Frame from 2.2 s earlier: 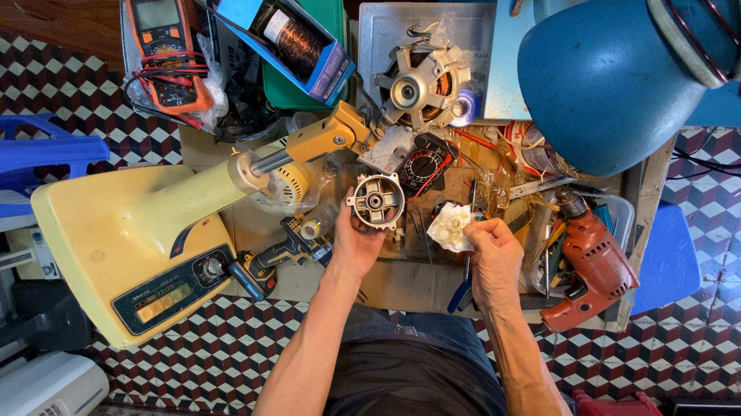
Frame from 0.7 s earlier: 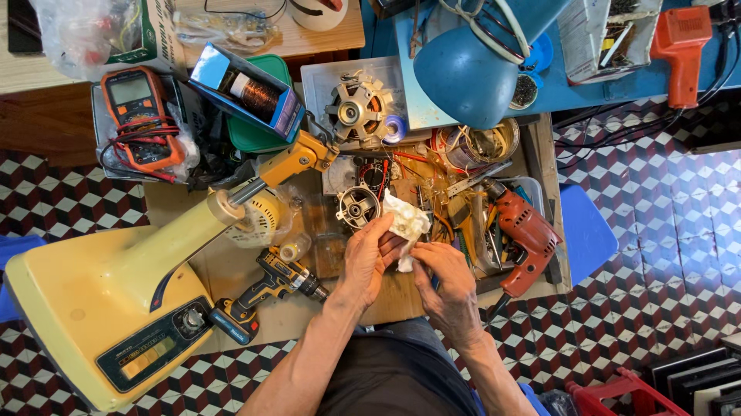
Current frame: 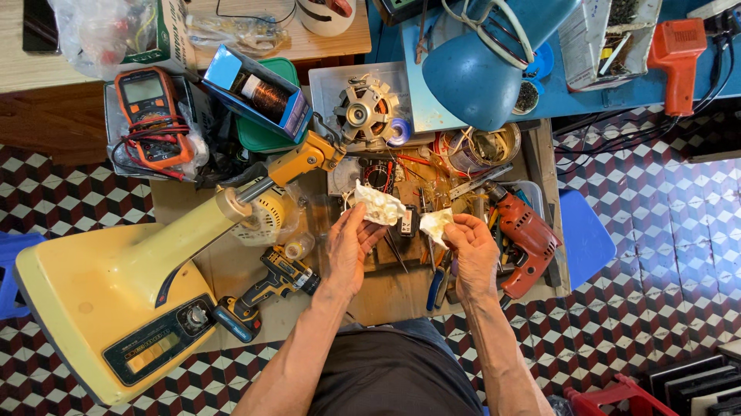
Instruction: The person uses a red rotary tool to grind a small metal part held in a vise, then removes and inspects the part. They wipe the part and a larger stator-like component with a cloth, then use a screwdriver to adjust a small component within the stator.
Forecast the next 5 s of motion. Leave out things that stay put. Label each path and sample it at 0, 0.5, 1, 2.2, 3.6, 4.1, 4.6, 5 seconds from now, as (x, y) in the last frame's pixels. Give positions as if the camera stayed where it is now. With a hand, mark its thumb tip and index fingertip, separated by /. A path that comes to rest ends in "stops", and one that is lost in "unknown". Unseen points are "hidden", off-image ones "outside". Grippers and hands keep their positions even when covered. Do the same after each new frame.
stained white tissue: (379, 205) (367, 213) (385, 210) (331, 226) (356, 250) (336, 262) (344, 269) (355, 251)
torn piece of white tissue: (435, 224) (437, 207) hidden hidden hidden hidden hidden hidden
metal tweezers: (395, 250) (395, 250) (395, 250) (395, 250) hidden hidden hidden (451, 229)
left hand: (361, 208)/(369, 204) (349, 214)/(360, 215) (368, 212)/(382, 212) (335, 236)/(336, 235) (350, 253)/(355, 249) (332, 267)/(338, 263) (339, 273)/(343, 271) (348, 254)/(346, 248)
right hand: (451, 225)/(455, 215) (446, 210)/(451, 202) (394, 222)/(396, 211) (422, 192)/(422, 193) (410, 282)/(400, 280) (435, 271)/(439, 263) (433, 235)/(442, 237) (449, 248)/(455, 243)

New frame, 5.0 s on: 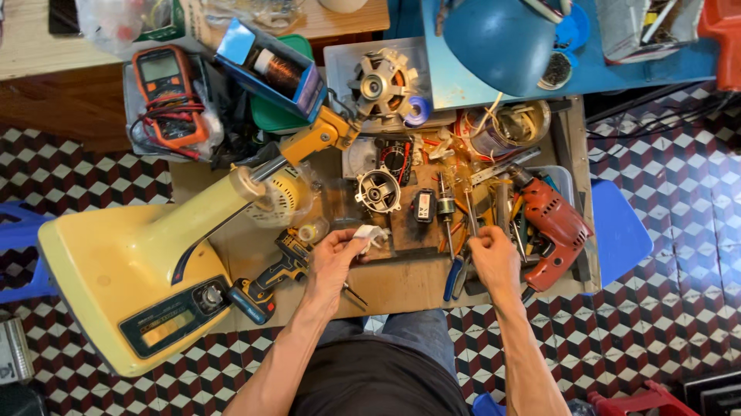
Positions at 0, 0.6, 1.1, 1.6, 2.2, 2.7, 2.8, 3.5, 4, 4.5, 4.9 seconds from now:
stained white tissue: (369, 236) (391, 223) (388, 214) (392, 213) (393, 207) (390, 200) (382, 194) (384, 197) (383, 205) (381, 229) (385, 197)
metal tweezers: (472, 216) (413, 232) (414, 232) (426, 186) (421, 180) (415, 189) (422, 188) (408, 214) (404, 221) (395, 240) (404, 207)
left hand: (362, 239)/(360, 233) (378, 232)/(382, 228) (381, 215)/(385, 209) (388, 209)/(389, 200) (378, 203)/(380, 192) (381, 204)/(391, 199) (374, 201)/(384, 193) (375, 206)/(381, 194) (377, 214)/(385, 203) (373, 227)/(385, 225) (359, 214)/(350, 210)
right hand: (470, 236)/(476, 232) (423, 247)/(423, 239) (436, 246)/(427, 250) (407, 205)/(406, 207) (406, 201)/(404, 206) (414, 206)/(407, 204) (427, 211)/(419, 201) (416, 228)/(416, 211) (414, 234)/(415, 220) (405, 252)/(406, 244) (412, 210)/(421, 214)

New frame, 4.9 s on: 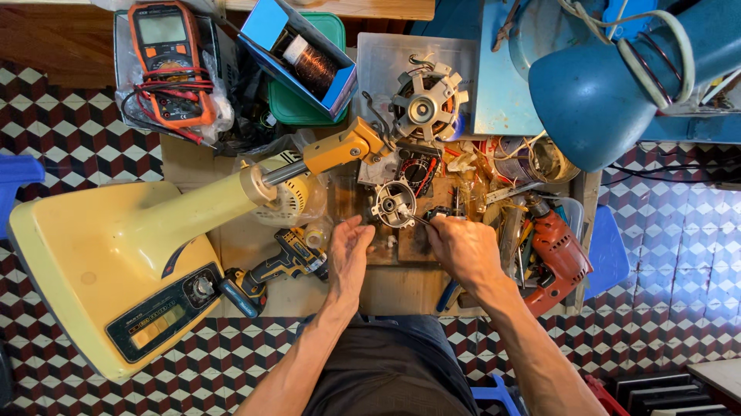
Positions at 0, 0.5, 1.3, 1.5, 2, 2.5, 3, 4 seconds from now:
left hand: (371, 223)/(360, 213) (389, 218)/(367, 200) (393, 219)/(372, 194) (392, 217)/(373, 192) (391, 212)/(365, 184) stops
right hand: (428, 228)/(436, 234) (419, 217)/(428, 223) (414, 212)/(416, 212) (410, 210)/(414, 209) (417, 207)/(411, 197) (408, 202)/(409, 204) (416, 202)/(423, 203) (412, 200)/(410, 197)

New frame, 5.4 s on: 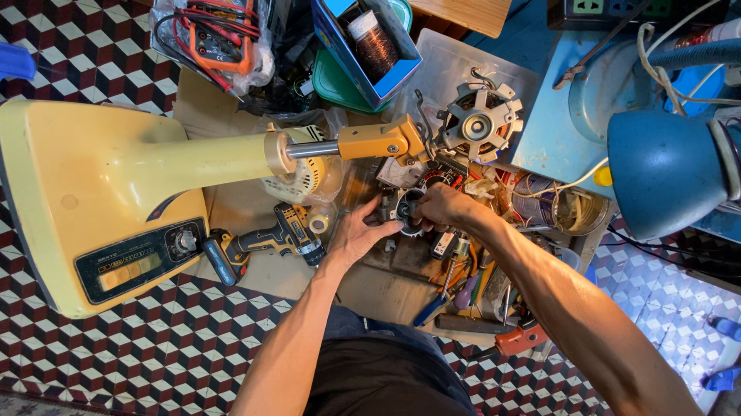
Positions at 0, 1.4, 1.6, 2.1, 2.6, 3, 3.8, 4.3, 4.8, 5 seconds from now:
stained white tissue: hidden (462, 250) (463, 251) (456, 248) (437, 232) (368, 236) (382, 247) hidden hidden hidden
torn piece of white tissue: hidden hidden hidden hidden hidden hidden (489, 236) (494, 275) (503, 279) (491, 274)
metal tweezers: hidden (468, 263) (469, 267) (464, 266) (479, 297) (503, 247) (525, 241) (532, 302) (539, 303) (549, 291)
left hand: (408, 223)/(383, 186) (457, 264)/(459, 247) (456, 261)/(463, 251) (452, 254)/(457, 242) (435, 240)/(444, 226) (368, 244)/(371, 233) (377, 258)/(381, 245) (453, 236)/(449, 220) (492, 196)/(484, 185) (488, 234)/(491, 246)
right hand: (408, 213)/(411, 225) (466, 277)/(467, 261) (465, 278)/(471, 265) (461, 276)/(471, 266) (470, 294)/(479, 281) (492, 239)/(498, 236) (500, 237)/(497, 235) (509, 289)/(508, 281) stops

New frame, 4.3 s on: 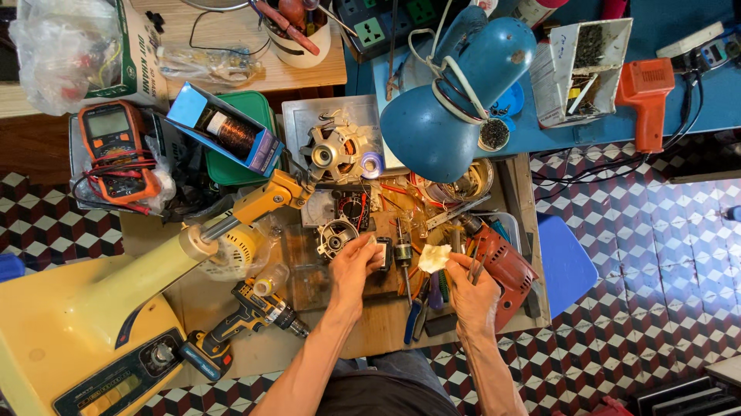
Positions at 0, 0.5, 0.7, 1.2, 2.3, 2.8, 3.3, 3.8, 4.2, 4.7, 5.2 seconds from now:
torn piece of white tissue: (434, 258) (438, 256) (417, 256) (388, 246) (405, 235) (398, 239) (399, 239) (409, 235) (478, 217) (425, 252) (404, 249)
metal tweezers: (476, 266) (476, 263) (469, 248) (435, 232) (451, 227) (443, 227) (447, 228) (427, 242) (490, 223) (454, 258) (446, 239)
left hand: (376, 240)/(373, 228) (392, 193)/(390, 188) (391, 223)/(414, 234) (369, 249)/(378, 245) (388, 251)/(385, 237) (383, 255)/(387, 260) (383, 258)/(382, 247) (392, 256)/(386, 254) (413, 258)/(407, 259) (406, 239)/(419, 215) (387, 247)/(396, 241)
right hand: (450, 263)/(449, 258) (450, 259)/(448, 254) (440, 258)/(435, 252) (409, 247)/(410, 231) (420, 232)/(421, 226) (415, 234)/(414, 227) (420, 234)/(419, 227) (401, 248)/(401, 254) (459, 226)/(455, 233) (438, 272)/(432, 274) (428, 248)/(424, 252)

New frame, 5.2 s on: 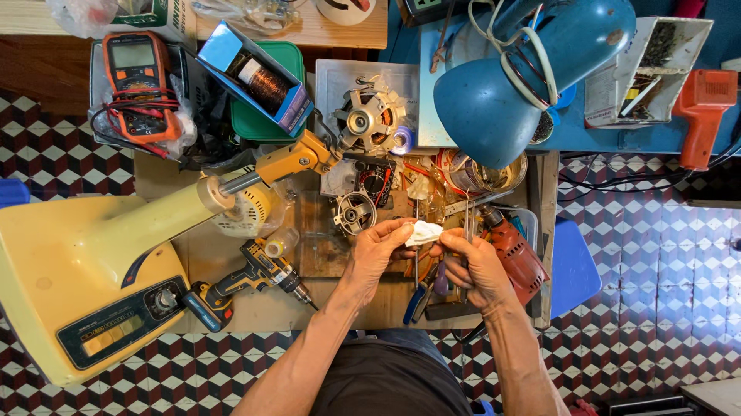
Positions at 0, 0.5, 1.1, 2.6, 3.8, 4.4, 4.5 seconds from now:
torn piece of white tissue: (424, 233) (419, 230) (419, 228) (411, 234) (410, 244) (395, 236) (392, 235)
metal tweezers: (469, 229) (464, 226) (449, 236) (443, 240) (430, 248) (415, 241) (415, 231)
left hand: (407, 229)/(416, 224) (407, 229)/(408, 219) (408, 234)/(410, 229) (404, 239)/(406, 227) (406, 248)/(408, 247) (406, 245)/(405, 246) (407, 238)/(405, 241)
right hand: (449, 236)/(443, 239) (435, 234)/(431, 233) (425, 239)/(420, 236) (421, 245)/(425, 220) (414, 253)/(410, 233) (417, 253)/(419, 247) (417, 237)/(421, 235)

